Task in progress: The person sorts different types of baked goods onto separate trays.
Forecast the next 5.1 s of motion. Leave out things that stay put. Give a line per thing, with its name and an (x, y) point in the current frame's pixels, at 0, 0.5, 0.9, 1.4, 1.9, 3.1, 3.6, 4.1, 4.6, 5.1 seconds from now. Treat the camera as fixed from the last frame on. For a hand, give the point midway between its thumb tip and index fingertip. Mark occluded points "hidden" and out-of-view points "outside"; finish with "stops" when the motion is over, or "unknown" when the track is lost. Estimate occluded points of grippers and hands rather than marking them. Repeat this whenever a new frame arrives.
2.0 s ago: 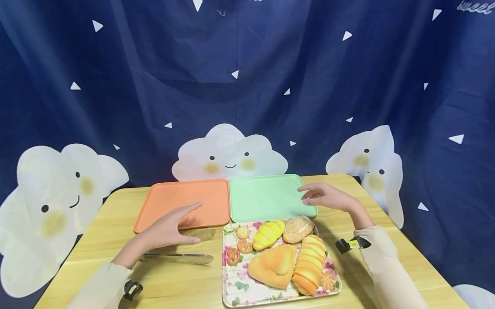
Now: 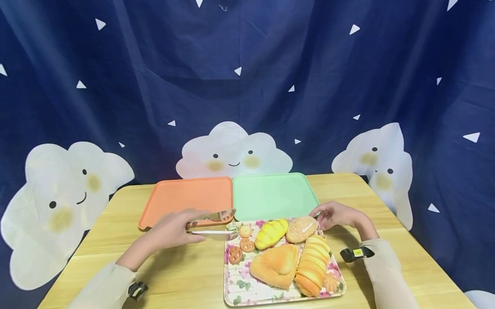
metal tongs: (201, 225) (232, 220) (239, 223) (239, 224) (238, 222) (218, 186) (222, 185) (224, 188) stops
small yellow croissant: (271, 233) (271, 233) (271, 233) (272, 233) (271, 231) (248, 176) (245, 178) (247, 183) stops
left hand: (207, 228) (241, 222) (248, 225) (250, 228) (249, 226) (229, 181) (230, 181) (230, 191) stops

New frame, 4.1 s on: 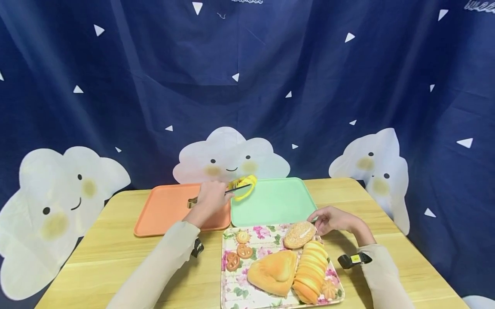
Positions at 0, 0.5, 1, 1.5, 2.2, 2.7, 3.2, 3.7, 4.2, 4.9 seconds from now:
metal tongs: (222, 193) (222, 195) (223, 196) (222, 195) (231, 199) (254, 212) (261, 223) (264, 227) (263, 230) (258, 224)
oval seeded bun: (299, 235) (299, 235) (299, 235) (299, 235) (299, 235) (299, 235) (299, 235) (301, 233) (301, 232) (296, 225)
left hand: (227, 196) (227, 197) (228, 194) (229, 191) (242, 195) (264, 213) (272, 225) (275, 231) (273, 234) (267, 225)

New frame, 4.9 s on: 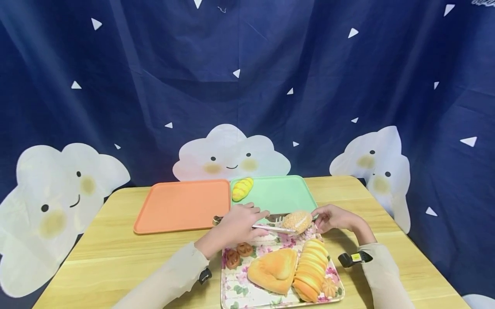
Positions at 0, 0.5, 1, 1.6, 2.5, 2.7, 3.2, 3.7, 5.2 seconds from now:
metal tongs: (258, 222) (248, 202) (241, 191) (240, 191) (238, 195) (238, 195) (238, 196) (236, 193) (234, 242)
oval seeded bun: (296, 223) (284, 195) (273, 177) (268, 182) (265, 188) (264, 188) (262, 190) stops
left hand: (268, 224) (258, 203) (250, 188) (247, 190) (246, 195) (245, 195) (245, 195) (244, 192) (243, 246)

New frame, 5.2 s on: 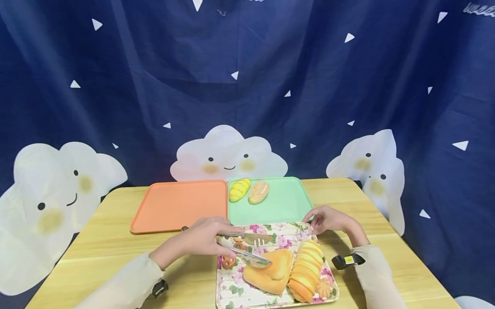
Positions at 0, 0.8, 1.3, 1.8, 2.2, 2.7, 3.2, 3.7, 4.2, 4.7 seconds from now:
metal tongs: (230, 242) (233, 244) (230, 243) (220, 217) (226, 194) (249, 181) (262, 183) (263, 186) stops
triangular bread: (270, 271) (270, 271) (268, 269) (263, 230) (269, 194) (284, 175) (290, 180) (288, 185) (287, 187) (286, 189)
left hand: (239, 246) (241, 254) (240, 251) (234, 221) (240, 193) (259, 176) (270, 179) (272, 184) (272, 185) (271, 188)

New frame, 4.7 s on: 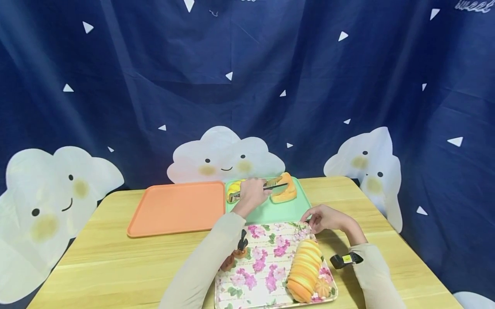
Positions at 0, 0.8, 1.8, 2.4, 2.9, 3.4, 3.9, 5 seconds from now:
metal tongs: (261, 189) (260, 188) (262, 238) (267, 251) (263, 256) (260, 251) (260, 253) (260, 261)
left hand: (268, 188) (268, 186) (274, 241) (277, 256) (273, 261) (268, 261) (270, 257) (261, 269)

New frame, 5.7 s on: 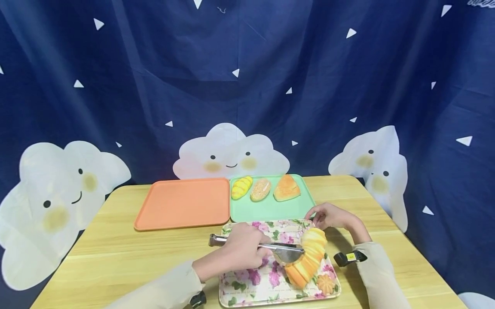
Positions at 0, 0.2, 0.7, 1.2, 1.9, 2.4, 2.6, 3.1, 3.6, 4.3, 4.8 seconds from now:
metal tongs: (260, 245) (255, 240) (236, 212) (223, 186) (230, 184) (230, 185) (228, 186) (226, 188) (232, 188) (224, 183) (221, 183)
long striped loaf: (309, 258) (310, 250) (289, 209) (261, 195) (261, 205) (261, 206) (261, 206) (262, 207) (262, 210) (260, 205) (260, 205)
left hand: (272, 249) (269, 242) (248, 211) (233, 191) (237, 192) (237, 192) (237, 192) (235, 194) (238, 194) (231, 186) (227, 187)

